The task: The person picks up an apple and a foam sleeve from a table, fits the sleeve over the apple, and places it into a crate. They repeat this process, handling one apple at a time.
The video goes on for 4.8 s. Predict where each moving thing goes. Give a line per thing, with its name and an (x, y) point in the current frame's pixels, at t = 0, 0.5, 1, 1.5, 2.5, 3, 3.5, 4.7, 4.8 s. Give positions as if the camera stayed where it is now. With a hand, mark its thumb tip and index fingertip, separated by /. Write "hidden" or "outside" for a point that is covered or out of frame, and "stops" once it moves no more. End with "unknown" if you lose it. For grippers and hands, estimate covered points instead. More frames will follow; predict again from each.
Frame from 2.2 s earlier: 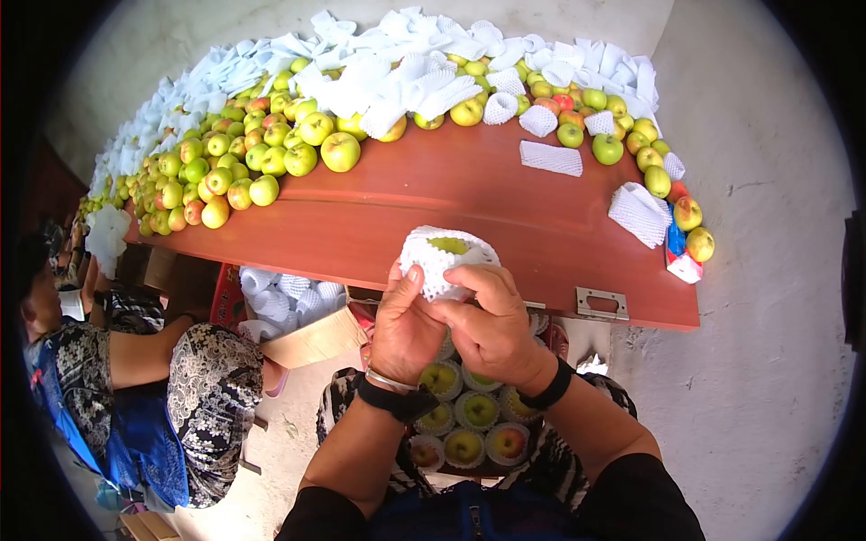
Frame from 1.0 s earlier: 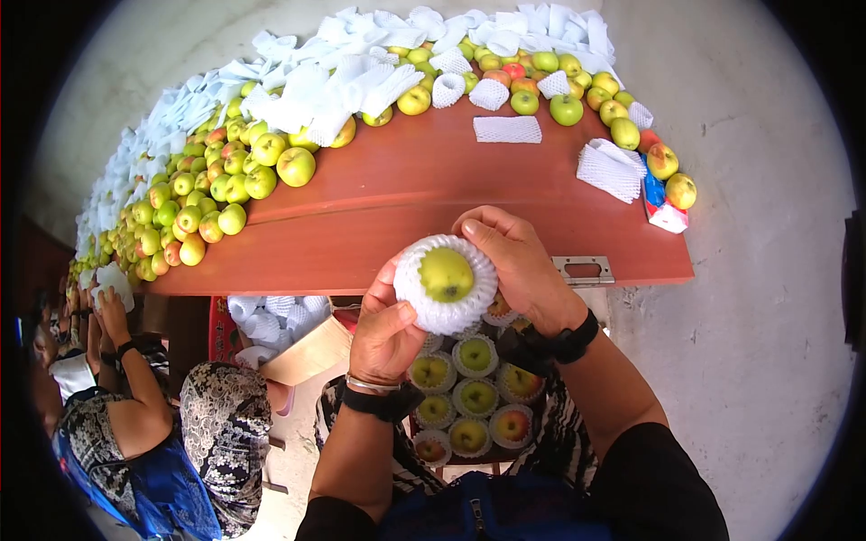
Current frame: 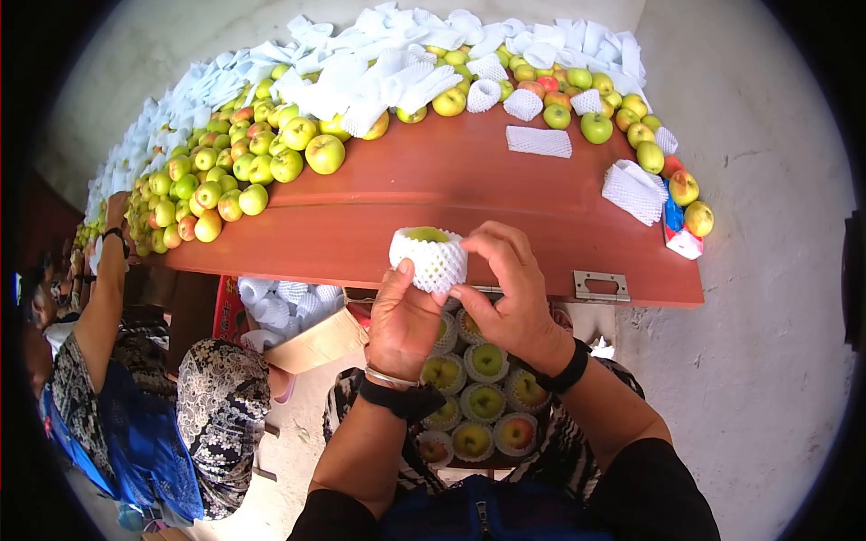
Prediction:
red-green apple in white foam sleeve: (429, 257) (476, 260) (469, 277) (476, 281) (471, 265) (488, 273) (491, 268) (470, 271) (470, 275)
left hand: (405, 261)/(418, 239) (399, 260)/(434, 257) (408, 263)/(465, 244) (434, 268)/(460, 256) (427, 265)/(458, 244) (455, 268)/(455, 258) (455, 282)/(457, 290) (435, 270)/(458, 251) (433, 271)/(462, 252)
right hand: (459, 291)/(468, 245) (494, 258)/(471, 235) (505, 274)/(500, 238) (474, 309)/(481, 230) (482, 291)/(482, 228) (481, 291)/(490, 233) (486, 282)/(499, 228) (465, 288)/(489, 235) (481, 278)/(491, 235)

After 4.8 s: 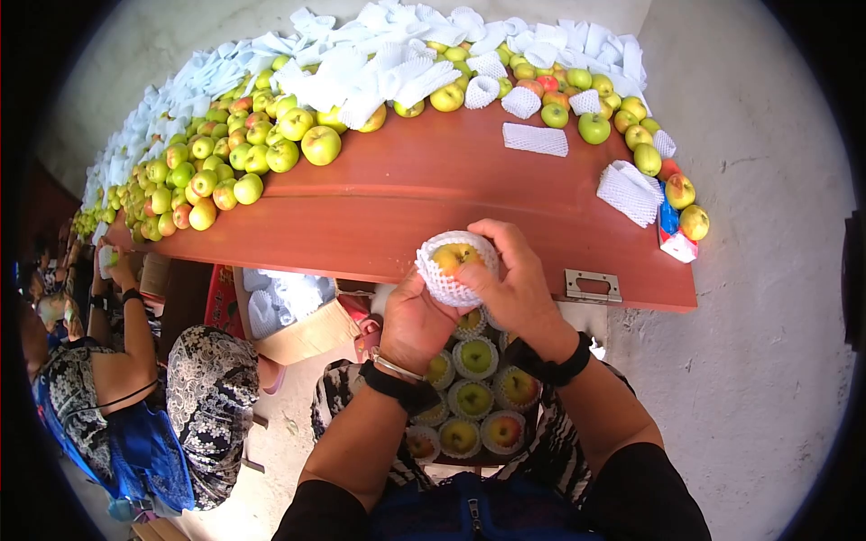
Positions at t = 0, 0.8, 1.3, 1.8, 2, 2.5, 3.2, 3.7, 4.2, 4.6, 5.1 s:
red-green apple in white foam sleeve: (456, 266) (455, 275) (478, 269) (492, 374) (481, 376) (481, 352) (452, 328) (458, 338) stops
white foam net sleeve: (536, 139) (536, 139) (536, 139) (536, 139) (536, 139) (536, 139) (536, 139) (536, 139) (536, 139) (520, 137) (468, 160)
left hand: (419, 262)/(450, 244) (418, 258)/(440, 246) (438, 256)/(471, 250) (333, 249)/(357, 252) (318, 257)/(339, 259) (279, 264)/(296, 265) (280, 259)/(293, 262) (291, 260)/(302, 263) (309, 257)/(318, 261) (309, 251)/(322, 255) (317, 250)/(326, 251)
right hand: (467, 270)/(479, 227) (455, 304)/(458, 233) (479, 294)/(472, 231) (491, 390)/(480, 349) (473, 393)/(471, 355) (467, 369)/(476, 331) (438, 349)/(444, 310) (412, 310)/(423, 274) (457, 192)/(464, 173) (509, 134)/(528, 124) (462, 158)/(467, 155)

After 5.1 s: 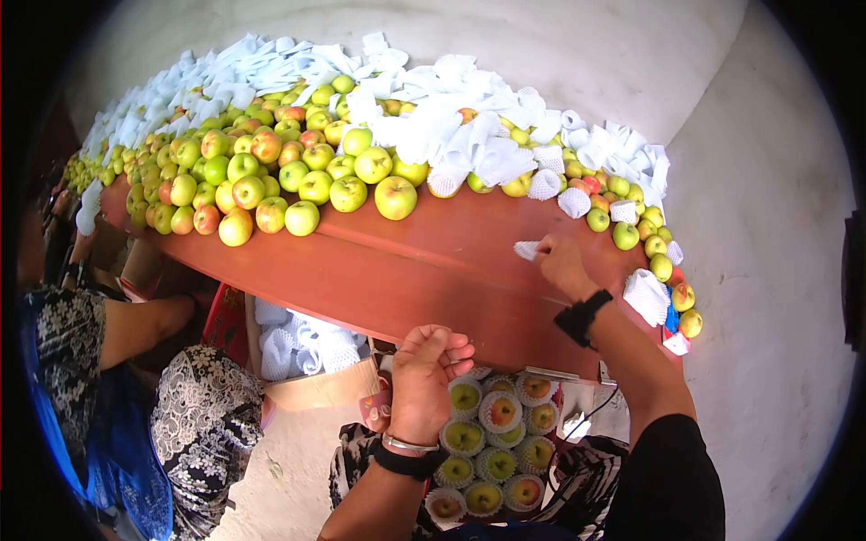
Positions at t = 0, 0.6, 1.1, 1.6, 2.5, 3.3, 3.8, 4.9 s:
white foam net sleeve: (529, 250) (390, 314) (372, 310) (374, 310) (526, 311) (553, 338) (560, 335) (559, 328)
yellow-green apple: (411, 169) (411, 169) (375, 163) (372, 156) (553, 381) (562, 360) (554, 353) (549, 342)
left hand: (438, 330)/(444, 331) (384, 331)/(387, 320) (358, 335)/(362, 326) (362, 335)/(365, 327) (532, 342)/(530, 345) (547, 359)/(551, 361) (550, 354)/(550, 349) (542, 344)/(542, 344)
right hand: (537, 252)/(539, 250) (403, 314)/(400, 315) (378, 171)/(385, 152) (362, 171)/(375, 136) (581, 416)/(565, 352) (577, 386)/(586, 338) (567, 373)/(582, 320) (584, 373)/(577, 323)

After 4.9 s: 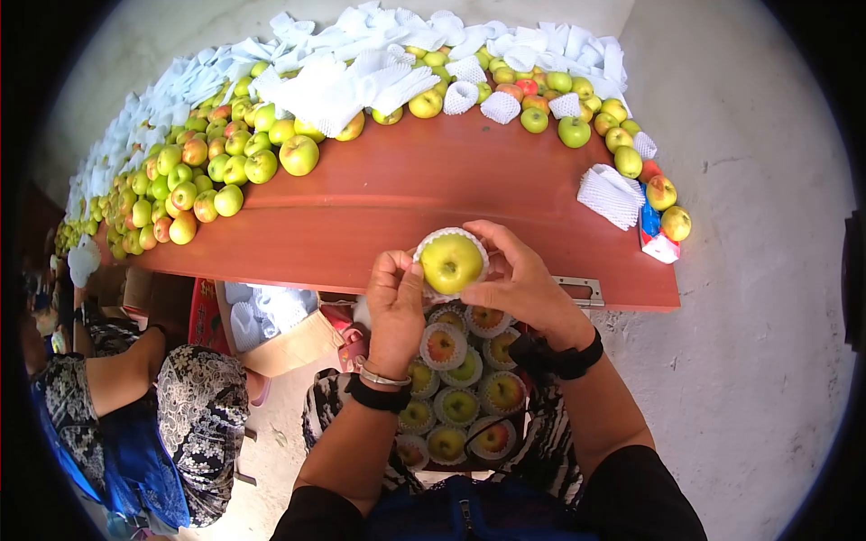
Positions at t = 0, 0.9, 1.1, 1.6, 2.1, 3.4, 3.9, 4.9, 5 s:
white foam net sleeve: (451, 243) (444, 252) (448, 248) (457, 270) (473, 274) (439, 265) (431, 261) (473, 300) (477, 303)
yellow-green apple: (451, 262) (430, 260) (432, 259) (440, 281) (459, 289) (439, 276) (432, 260) (478, 294) (482, 297)
left hand: (419, 265)/(419, 265) (418, 263)/(417, 236) (410, 262)/(416, 232) (426, 270)/(434, 250) (442, 275)/(456, 259) (428, 277)/(422, 248) (404, 268)/(415, 235) (451, 287)/(466, 270) (460, 296)/(471, 272)
right hand: (467, 294)/(468, 234) (448, 294)/(457, 241) (503, 234)/(512, 213) (496, 248)/(493, 242) (492, 244)/(488, 241) (449, 293)/(442, 269) (458, 298)/(456, 280) (495, 259)/(490, 250) (506, 256)/(493, 252)

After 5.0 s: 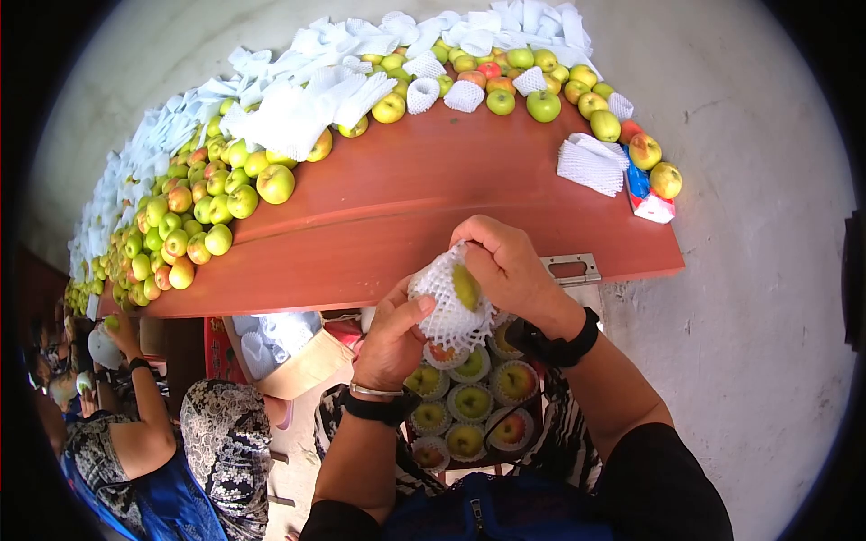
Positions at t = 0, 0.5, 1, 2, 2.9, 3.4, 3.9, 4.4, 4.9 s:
white foam net sleeve: (451, 300) (445, 305) (455, 306) (402, 279) (428, 264) (426, 281) (457, 270) (497, 360) (491, 346)
yellow-green apple: (455, 293) (452, 300) (463, 305) (400, 261) (428, 265) (429, 278) (461, 270) (498, 359) (492, 346)
left hand: (429, 297)/(444, 269) (427, 321)/(430, 264) (435, 335)/(434, 261) (360, 283)/(380, 235) (344, 267)/(397, 251) (375, 273)/(415, 247) (361, 264)/(399, 255) (308, 281)/(334, 283) (299, 285)/(324, 283)
right hand: (473, 248)/(459, 246) (465, 252)/(455, 255) (481, 248)/(463, 249) (451, 262)/(452, 255) (450, 263)/(422, 239) (436, 316)/(421, 232) (462, 301)/(453, 227) (494, 382)/(491, 336) (488, 368)/(491, 320)

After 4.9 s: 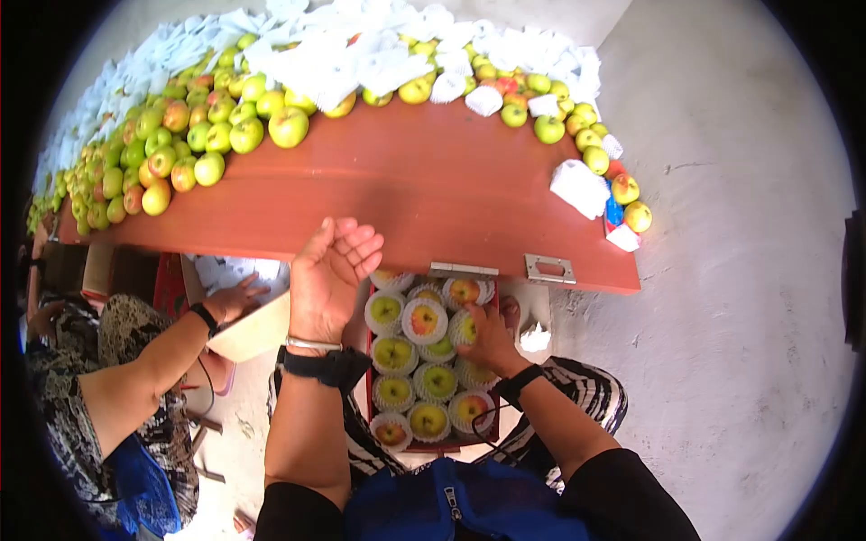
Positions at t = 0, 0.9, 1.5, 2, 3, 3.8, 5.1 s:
white foam net sleeve: (579, 188) (575, 182) (453, 187) (358, 222) (274, 222) (384, 209) (401, 219)
large yellow-green apple: (288, 127) (288, 127) (288, 127) (288, 127) (294, 145) (477, 207) (475, 210)
left hand: (320, 222)/(349, 225) (337, 222)/(362, 225) (389, 225)/(407, 228) (330, 239)/(336, 220) (253, 254)/(254, 239) (363, 224)/(361, 223) (381, 216)/(373, 220)
right hand: (461, 349)/(471, 304) (580, 199)/(582, 189) (490, 198)/(479, 180) (387, 221)/(381, 192) (284, 156)/(288, 124) (479, 214)/(495, 174) (472, 225)/(490, 188)

